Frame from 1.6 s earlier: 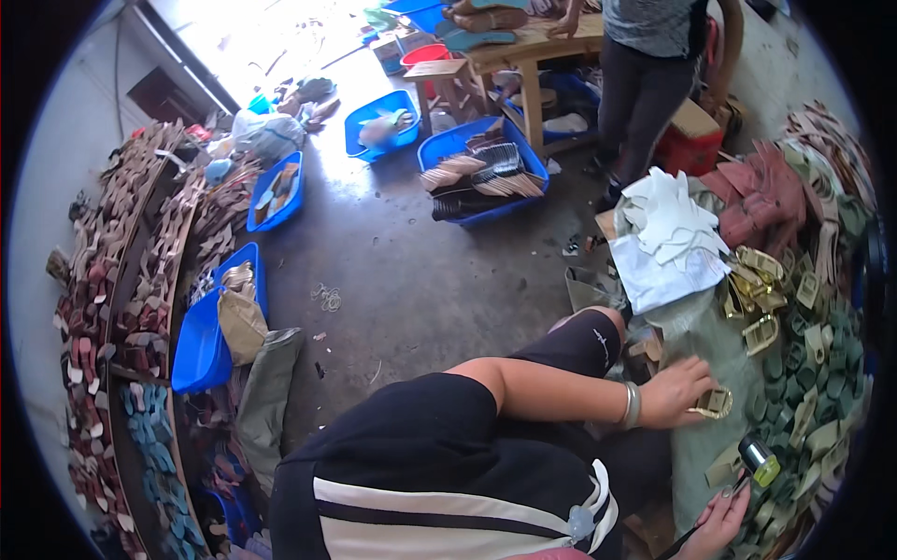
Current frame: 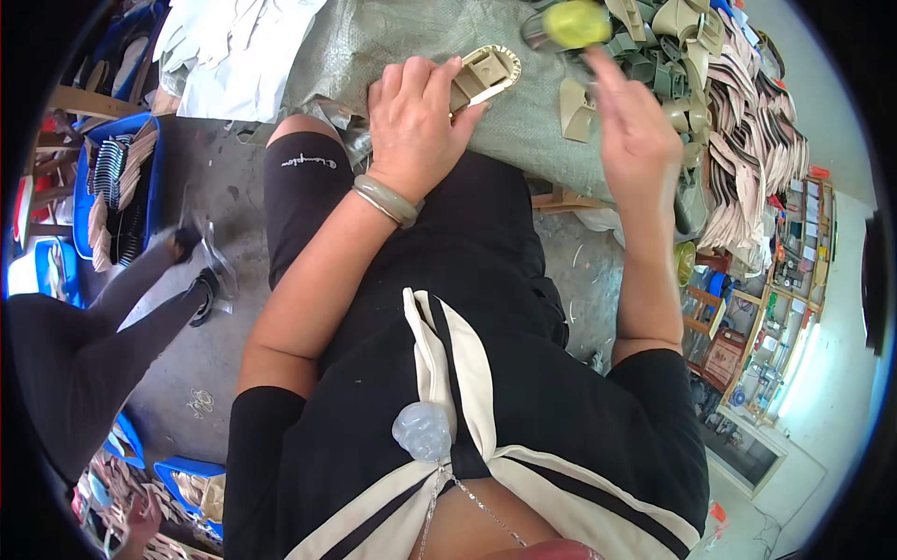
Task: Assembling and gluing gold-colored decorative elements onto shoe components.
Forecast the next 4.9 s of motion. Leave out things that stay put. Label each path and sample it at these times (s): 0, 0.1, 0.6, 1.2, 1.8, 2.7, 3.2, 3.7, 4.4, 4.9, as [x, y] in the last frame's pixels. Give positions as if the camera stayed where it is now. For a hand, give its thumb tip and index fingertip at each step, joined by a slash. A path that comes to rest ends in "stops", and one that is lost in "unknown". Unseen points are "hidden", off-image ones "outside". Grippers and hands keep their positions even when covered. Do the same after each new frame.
gold-wrapped shoe heel: [485, 74] [489, 73] [488, 76] [499, 72] [500, 81] [496, 86] [499, 84] [493, 80] [472, 37] [478, 44]
mallet with yellow and black head: [572, 32] [577, 42] [532, 50] [603, 38] [588, 34] [552, 63] [634, 80] [542, 84] [597, 89] [585, 85]
left hand: [477, 107]/[461, 63] [479, 104]/[466, 63] [483, 104]/[466, 60] [487, 104]/[477, 56] [475, 76]/[459, 78] [472, 79]/[460, 87] [473, 83]/[458, 88] [469, 79]/[455, 82] [462, 82]/[476, 77] [468, 83]/[456, 103]
right hand: [598, 104]/[578, 60] [596, 106]/[580, 66] [574, 98]/[558, 62] [609, 93]/[615, 59] [596, 86]/[601, 51] [575, 111]/[578, 72] [623, 133]/[642, 99] [549, 135]/[552, 100] [590, 140]/[600, 103] [582, 138]/[596, 100]

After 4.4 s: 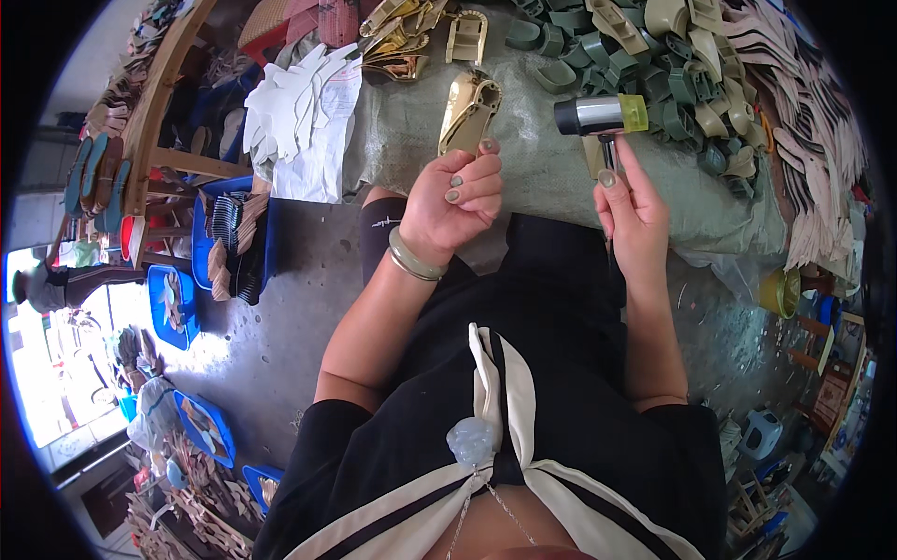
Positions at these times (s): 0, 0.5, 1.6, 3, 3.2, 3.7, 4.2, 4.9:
gold-wrapped shoe heel: [468, 112] [475, 117] [499, 155] [493, 147] [497, 144] [490, 149] [490, 148] [498, 140]
mallet with yellow and black head: [601, 122] [585, 123] [582, 141] [514, 109] [561, 80] [513, 113] [513, 105] [678, 111]
left hand: [474, 152]/[479, 147] [477, 153]/[469, 174] [483, 156]/[516, 119] [484, 163]/[475, 134] [484, 163]/[475, 134] [479, 165]/[470, 135] [481, 166]/[468, 137] [482, 158]/[483, 134]
right hand: [606, 177]/[610, 135] [596, 177]/[599, 135] [598, 193]/[597, 153] [557, 150]/[536, 110] [574, 139]/[574, 91] [547, 156]/[535, 117] [557, 158]/[538, 112] [678, 167]/[681, 130]

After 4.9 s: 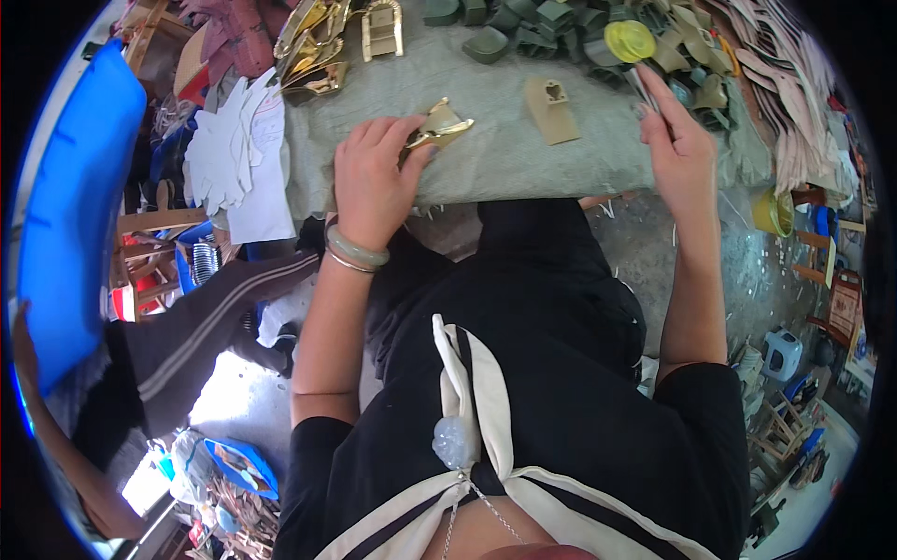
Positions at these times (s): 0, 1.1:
gold-wrapped shoe heel: [440, 126] [346, 106]
mallet with yellow and black head: [631, 52] [595, 112]
left hand: [427, 149]/[422, 125] [301, 115]/[355, 90]
right hand: [643, 114]/[638, 72] [644, 128]/[637, 107]

